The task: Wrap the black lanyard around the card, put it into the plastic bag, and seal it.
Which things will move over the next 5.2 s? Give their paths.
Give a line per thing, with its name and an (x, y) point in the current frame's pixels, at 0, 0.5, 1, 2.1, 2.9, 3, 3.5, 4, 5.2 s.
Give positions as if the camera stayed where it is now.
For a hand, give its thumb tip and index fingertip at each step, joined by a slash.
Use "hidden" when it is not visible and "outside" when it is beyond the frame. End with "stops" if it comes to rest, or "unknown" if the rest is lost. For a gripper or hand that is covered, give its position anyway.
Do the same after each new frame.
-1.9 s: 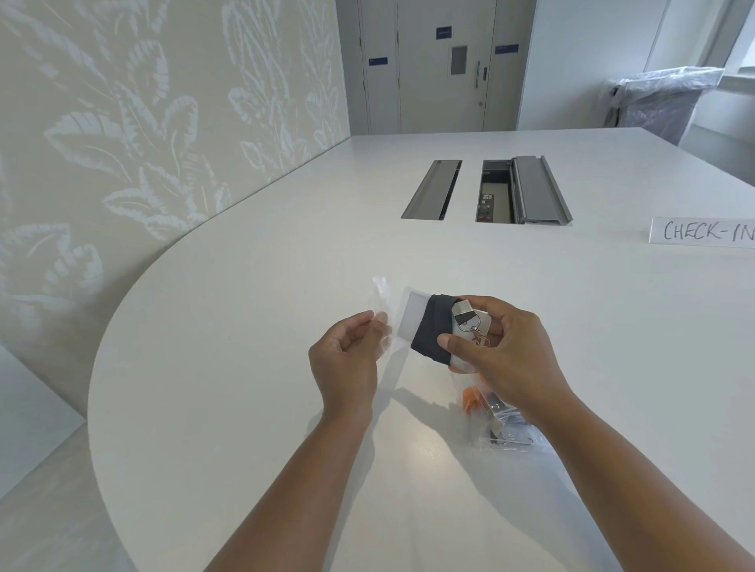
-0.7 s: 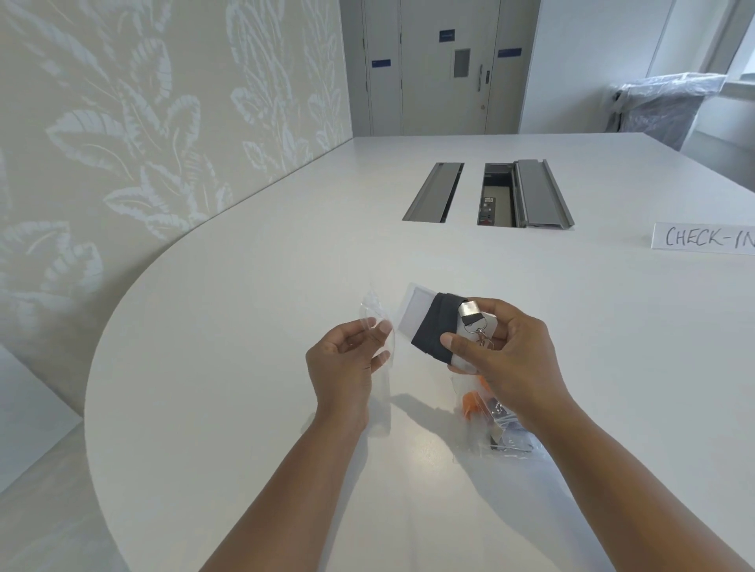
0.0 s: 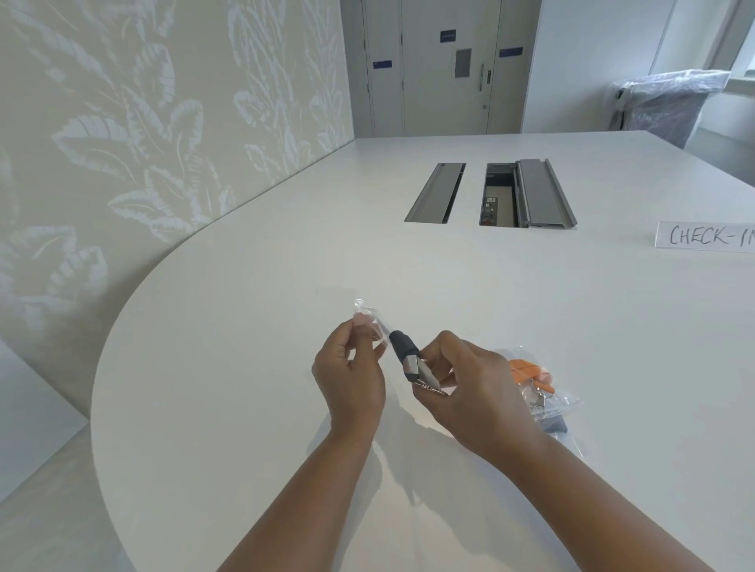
card wrapped in black lanyard: (403, 348) (417, 342) (437, 325) (399, 314) (432, 307) (436, 315) (433, 304) (413, 318) (407, 316)
clear plastic bag: (369, 318) (395, 323) (427, 314) (402, 299) (437, 305) (440, 315) (433, 298) (415, 312) (404, 307)
left hand: (359, 319)/(377, 330) (370, 322)/(380, 331) (435, 335)/(443, 323) (398, 328)/(397, 327) (405, 333)/(426, 328) (408, 335)/(425, 329) (429, 339)/(435, 336) (436, 368)/(431, 358) (440, 358)/(435, 351)
right hand: (420, 379)/(425, 369) (446, 353)/(442, 362) (483, 328)/(457, 346) (435, 349)/(431, 343) (450, 332)/(451, 321) (453, 332)/(452, 322) (463, 335)/(459, 332) (465, 337)/(446, 331) (469, 320)/(467, 331)

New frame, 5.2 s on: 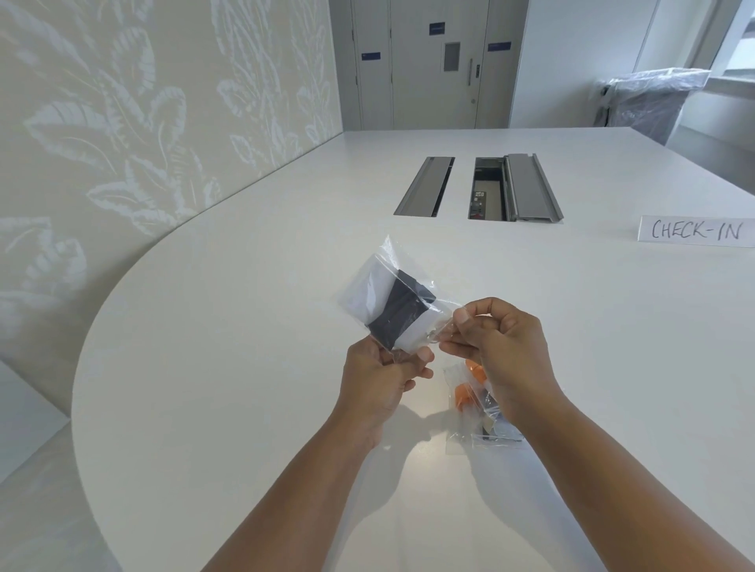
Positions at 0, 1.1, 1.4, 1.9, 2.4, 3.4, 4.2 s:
card wrapped in black lanyard: (398, 308) (405, 311) (412, 305) (385, 314) (392, 313) (377, 312) (366, 311)
clear plastic bag: (394, 300) (403, 305) (410, 300) (390, 309) (398, 312) (381, 312) (372, 309)
left hand: (430, 350)/(426, 343) (433, 347)/(430, 336) (432, 349)/(427, 348) (432, 353)/(426, 342) (435, 339)/(435, 331) (417, 327)/(409, 314) (407, 322)/(402, 317)
right hand: (459, 312)/(457, 323) (457, 328)/(450, 333) (461, 322)/(457, 324) (423, 338)/(438, 320) (433, 340)/(448, 314) (417, 354)/(450, 305) (412, 353)/(443, 321)

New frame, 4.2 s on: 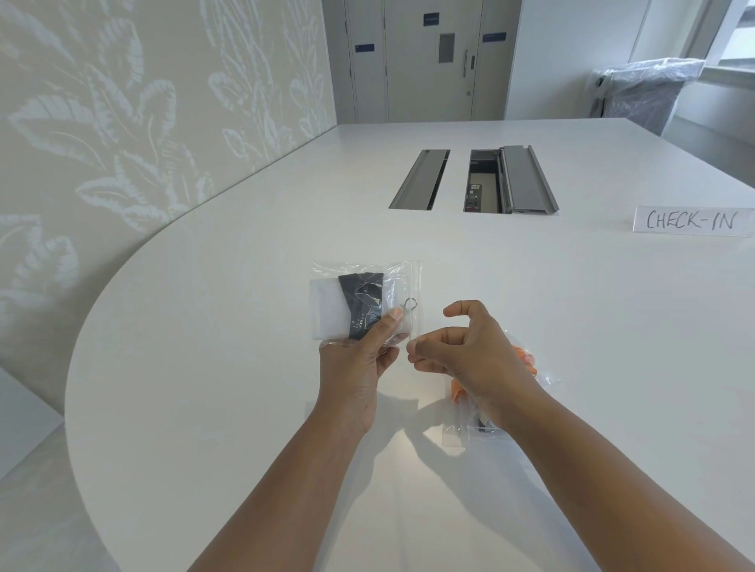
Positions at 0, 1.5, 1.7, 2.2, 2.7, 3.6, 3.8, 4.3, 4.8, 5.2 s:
card wrapped in black lanyard: (361, 305) (373, 310) (373, 311) (368, 308) (374, 313) (379, 310) (379, 311) (377, 307) (389, 310) (394, 313)
clear plastic bag: (367, 303) (376, 307) (377, 309) (375, 310) (380, 313) (383, 311) (383, 312) (380, 307) (388, 306) (391, 307)
left hand: (401, 315)/(397, 311) (422, 333)/(412, 319) (422, 339)/(415, 326) (419, 343)/(418, 314) (432, 339)/(427, 324) (428, 340)/(416, 317) (429, 338)/(419, 320) (428, 335)/(420, 311) (435, 346)/(433, 318) (435, 351)/(426, 340)
right hand: (407, 346)/(439, 314) (426, 321)/(440, 310) (424, 324)/(446, 301) (421, 333)/(425, 304) (420, 335)/(439, 303) (429, 319)/(430, 328) (430, 320)/(430, 327) (430, 313)/(432, 303) (434, 334)/(436, 292) (439, 339)/(444, 287)

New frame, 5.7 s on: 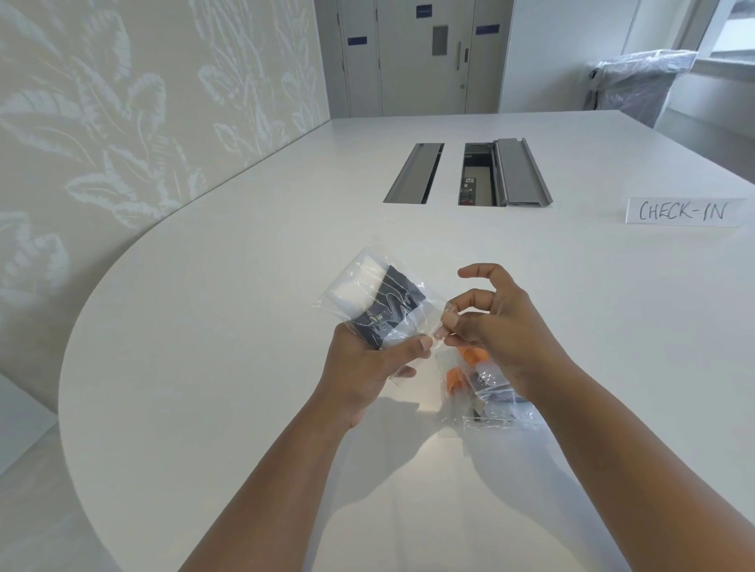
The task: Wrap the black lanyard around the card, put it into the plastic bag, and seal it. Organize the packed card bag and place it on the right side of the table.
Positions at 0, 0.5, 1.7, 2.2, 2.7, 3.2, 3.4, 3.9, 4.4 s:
card wrapped in black lanyard: (386, 305) (390, 309) (384, 295) (386, 294) (402, 333) hidden hidden hidden hidden
clear plastic bag: (383, 303) (391, 308) (384, 293) (390, 293) (398, 338) hidden hidden hidden hidden
bagged card with orange lanyard: (478, 357) (478, 357) (492, 356) (504, 312) (457, 303) (418, 337) (406, 333) (393, 334) hidden
bagged card with black lanyard: (500, 395) (500, 395) (500, 395) (500, 395) (500, 395) (500, 395) (500, 395) (517, 392) (463, 349)
left hand: (429, 340)/(423, 324) (436, 348)/(427, 327) (385, 314)/(389, 302) (351, 304)/(377, 293) (413, 351)/(417, 307) (418, 323)/(418, 320) (412, 328)/(392, 315) (396, 323)/(346, 277) (397, 304)/(395, 298)
right hand: (445, 320)/(456, 277) (453, 309)/(469, 271) (483, 356)/(505, 313) (503, 328)/(504, 307) (477, 313)/(466, 307) (457, 348)/(422, 346) (470, 318)/(464, 282) (491, 387)/(494, 323) (455, 322)/(469, 283)

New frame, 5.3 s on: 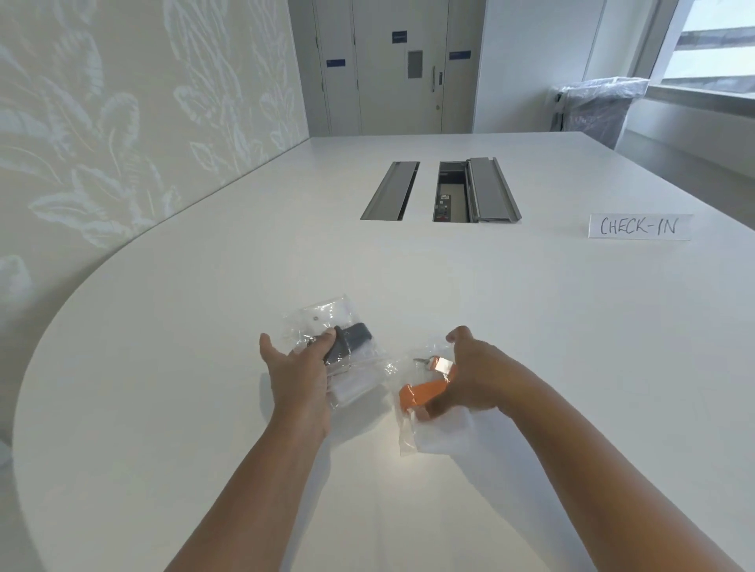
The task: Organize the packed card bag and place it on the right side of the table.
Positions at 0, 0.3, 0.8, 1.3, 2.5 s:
bagged card with black lanyard: (343, 348) (378, 358) hidden hidden hidden
bagged card with orange lanyard: (427, 395) (458, 303) (389, 344) (530, 274) (737, 278)
left hand: (336, 333)/(271, 327) (372, 337)/(306, 312) (360, 319)/(341, 304) (509, 250)/(502, 264) (724, 266)/(706, 288)
right hand: (419, 405)/(452, 338) (446, 311)/(483, 287) (387, 327)/(402, 293) (552, 252)/(552, 221) (731, 279)/(714, 275)

